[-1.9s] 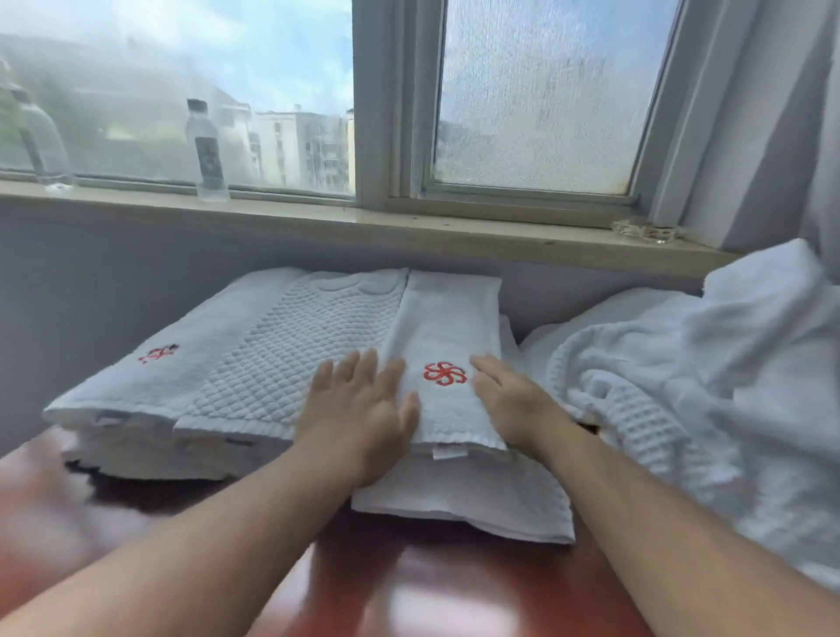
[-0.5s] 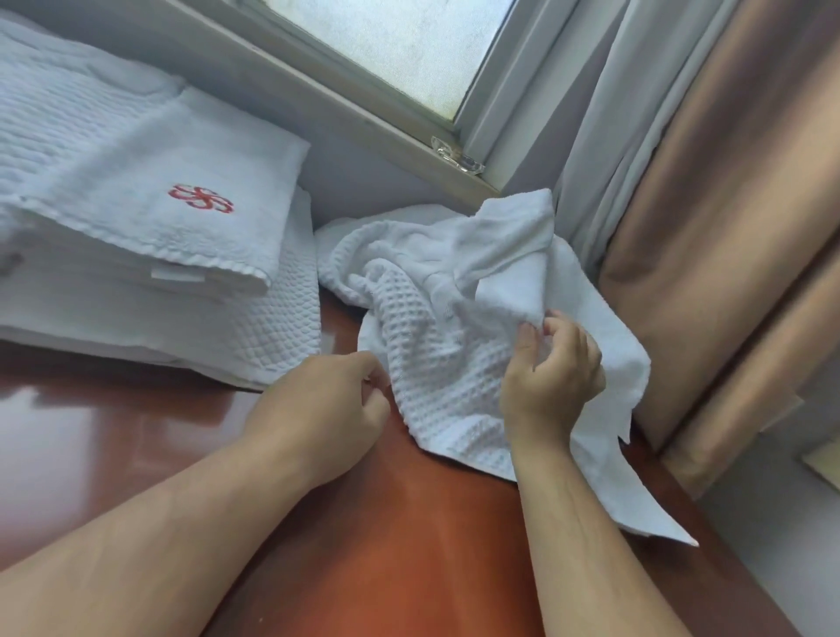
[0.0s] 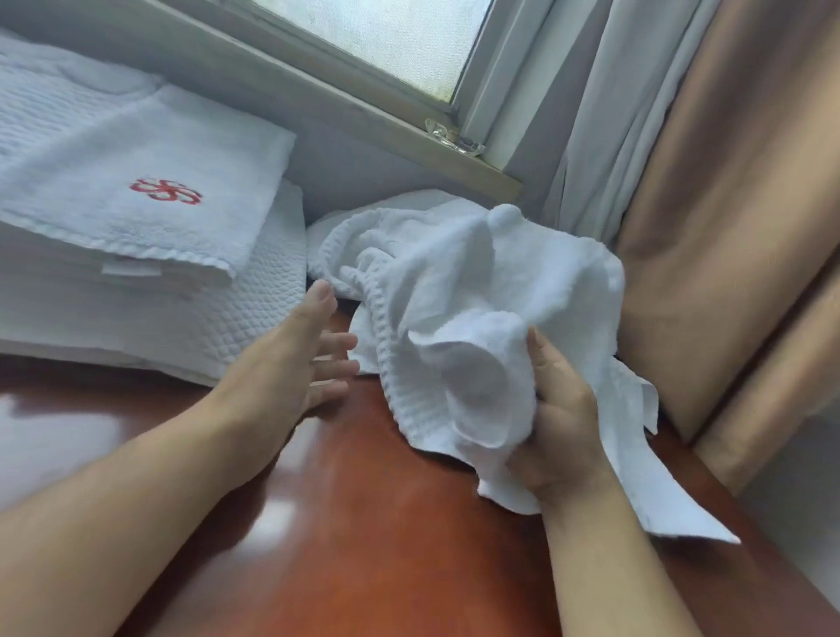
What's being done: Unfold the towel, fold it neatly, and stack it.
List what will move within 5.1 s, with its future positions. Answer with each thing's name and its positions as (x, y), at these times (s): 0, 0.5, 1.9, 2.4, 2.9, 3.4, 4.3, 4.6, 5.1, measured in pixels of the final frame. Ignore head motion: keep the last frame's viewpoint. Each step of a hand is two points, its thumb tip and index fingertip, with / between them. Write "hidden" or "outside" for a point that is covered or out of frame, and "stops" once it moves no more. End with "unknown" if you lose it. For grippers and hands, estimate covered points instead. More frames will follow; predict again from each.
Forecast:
white hand towel with red flower embroidery: (492, 335) (420, 394) outside outside (128, 625) outside (127, 596) (12, 588) outside
left hand: (335, 273)/(354, 304) (388, 365)/(385, 396) unknown
right hand: (504, 325)/(450, 331) (535, 321)/(511, 337) unknown

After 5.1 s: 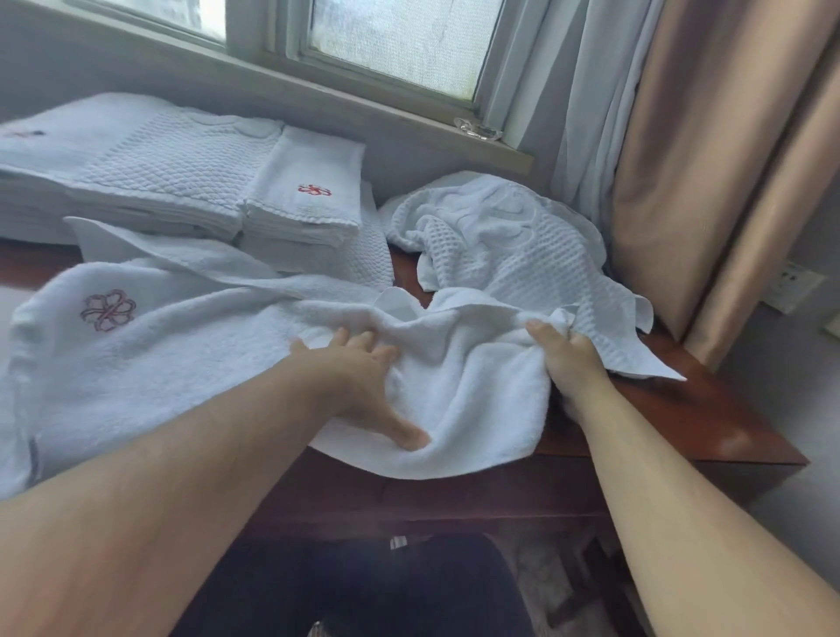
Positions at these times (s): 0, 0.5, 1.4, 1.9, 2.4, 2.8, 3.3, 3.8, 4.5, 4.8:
white hand towel with red flower embroidery: (282, 335) (298, 334) (337, 408) (335, 405) (324, 374) (387, 392) (385, 385) (393, 391) (392, 391) (399, 392)
left hand: (427, 441)/(391, 345) (418, 403)/(396, 345) (403, 374)/(407, 373) (333, 351)/(338, 331) (437, 338)/(421, 329) (453, 327)/(441, 315) (454, 319)/(454, 316) (468, 334)/(471, 321) (467, 322)/(468, 322) (468, 324)/(455, 333)
right hand: (524, 321)/(520, 335) (576, 272)/(544, 295) (513, 339)/(525, 339) (493, 330)/(522, 341) (525, 306)/(538, 335) (523, 301)/(533, 331) (541, 299)/(530, 318) (526, 287)/(521, 281) (524, 308)/(522, 308) (523, 307)/(521, 310)

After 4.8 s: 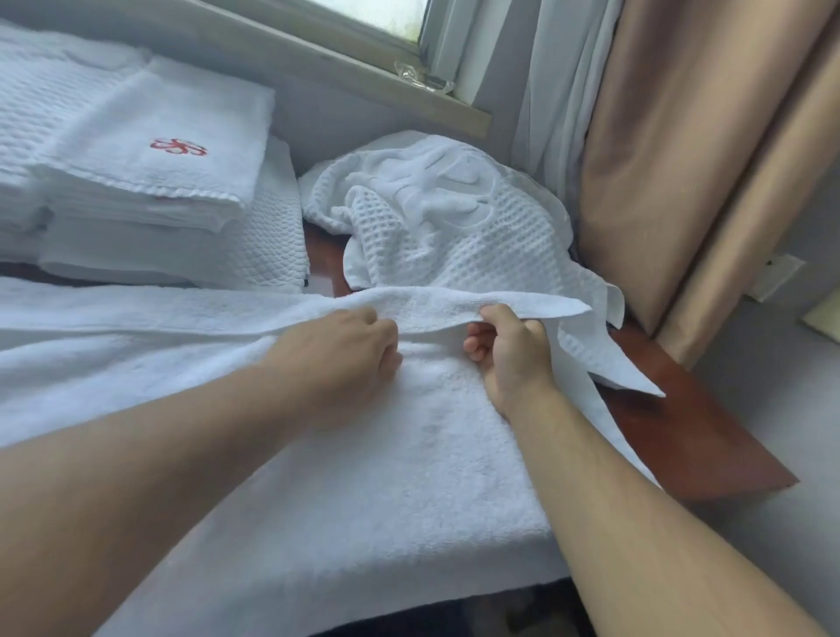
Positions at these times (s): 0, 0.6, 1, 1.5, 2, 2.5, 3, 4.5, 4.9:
white hand towel with red flower embroidery: (308, 440) (279, 407) (278, 408) (259, 454) (255, 461) (245, 460) (202, 519) (196, 458) (199, 439)
left hand: (403, 342)/(387, 352) (388, 283)/(408, 316) (408, 311)/(430, 326) (442, 379)/(420, 417) (421, 418)/(383, 433) (432, 431)/(392, 446) (54, 440)/(78, 472) outside outside
right hand: (478, 311)/(476, 317) (508, 314)/(503, 312) (541, 340)/(528, 341) (586, 358)/(589, 386) (590, 393)/(615, 381) (500, 394)/(503, 374) (272, 391)/(250, 375) outside outside

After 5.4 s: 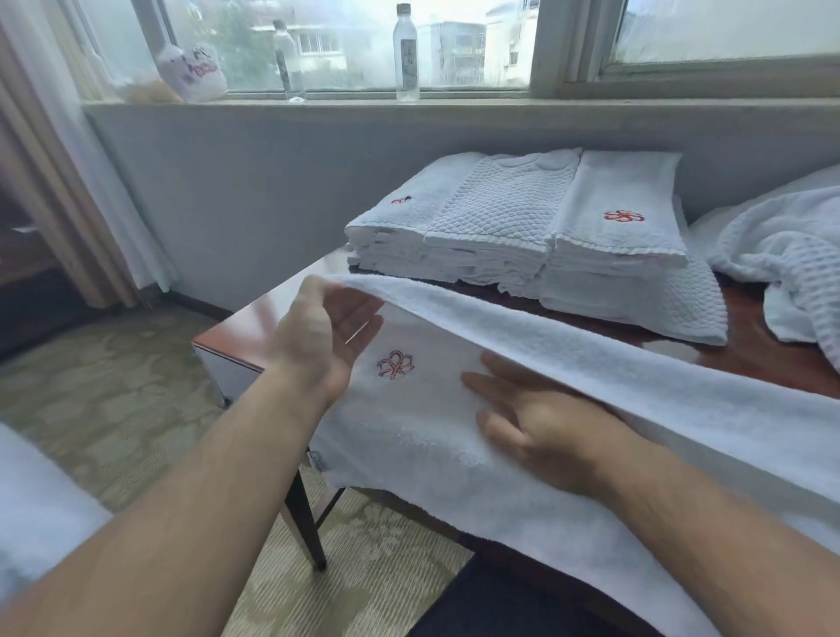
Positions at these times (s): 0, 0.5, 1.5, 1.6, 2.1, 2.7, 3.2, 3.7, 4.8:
white hand towel with red flower embroidery: (630, 433) (639, 444) (625, 432) (626, 433) (634, 434) (698, 493) (597, 448) (642, 457) (663, 461)
left hand: (343, 285)/(362, 280) (366, 327)/(370, 331) (383, 347)/(387, 329) (383, 334)/(389, 319) (360, 323)/(379, 319) (669, 442)/(667, 380) (762, 465)/(758, 408) outside outside
right hand: (476, 410)/(462, 364) (495, 410)/(500, 393) (499, 409)/(497, 385) (504, 403)/(495, 355) (527, 378)/(536, 395) (797, 507)/(793, 447) outside outside outside

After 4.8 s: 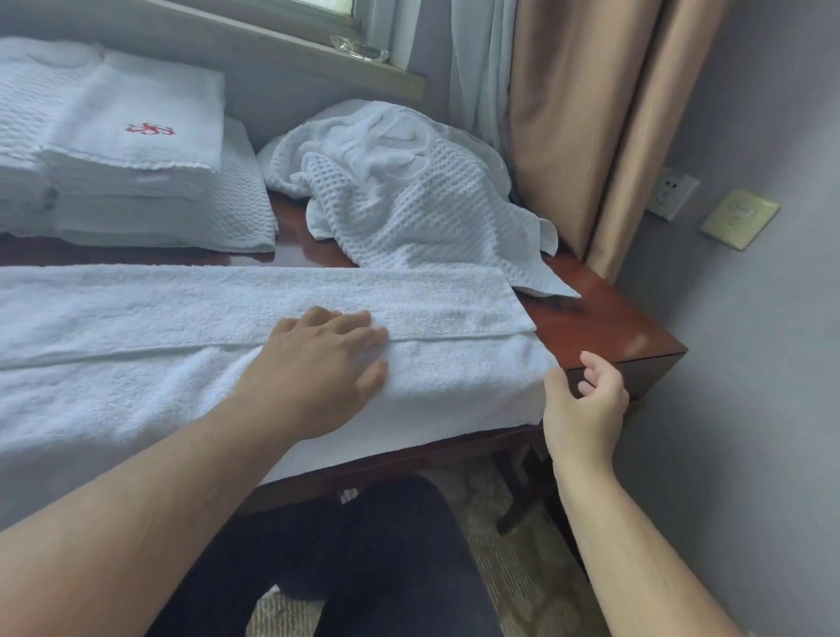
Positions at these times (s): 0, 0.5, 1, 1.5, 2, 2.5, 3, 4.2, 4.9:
white hand towel with red flower embroidery: (223, 361) (223, 362) (205, 344) (241, 324) (296, 322) (291, 327) (212, 305) (47, 321) (125, 325)
left hand: (385, 358)/(386, 326) (386, 358)/(388, 327) (426, 350)/(397, 370) (363, 274)/(372, 290) (372, 250)/(362, 265) (367, 272)/(365, 264) (48, 289)/(73, 288) outside outside
right hand: (560, 370)/(583, 353) (539, 399)/(566, 363) (540, 301)/(534, 290) (518, 275)/(529, 308) (504, 260)/(512, 290) (479, 282)/(496, 275) (177, 352)/(200, 321) outside (3, 256)/(59, 286)

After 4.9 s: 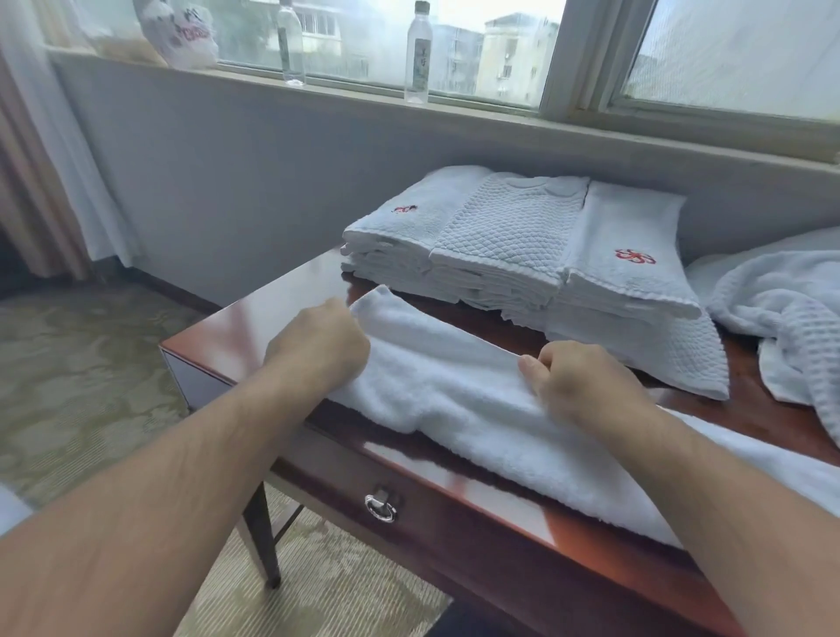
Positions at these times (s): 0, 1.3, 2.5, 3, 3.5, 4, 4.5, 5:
white hand towel with red flower embroidery: (591, 440) (596, 453) (644, 477) (646, 483) (759, 519) (697, 491) outside outside
left hand: (344, 316)/(339, 327) (347, 321)/(342, 306) (357, 356)/(334, 323) (352, 350)/(358, 349) (571, 394)/(602, 377) (517, 369)/(550, 339) outside outside
right hand: (526, 351)/(548, 384) (541, 364)/(563, 378) (503, 433)/(494, 445) (490, 424)/(515, 470) (657, 317)/(544, 369) (624, 391)/(607, 390) outside outside

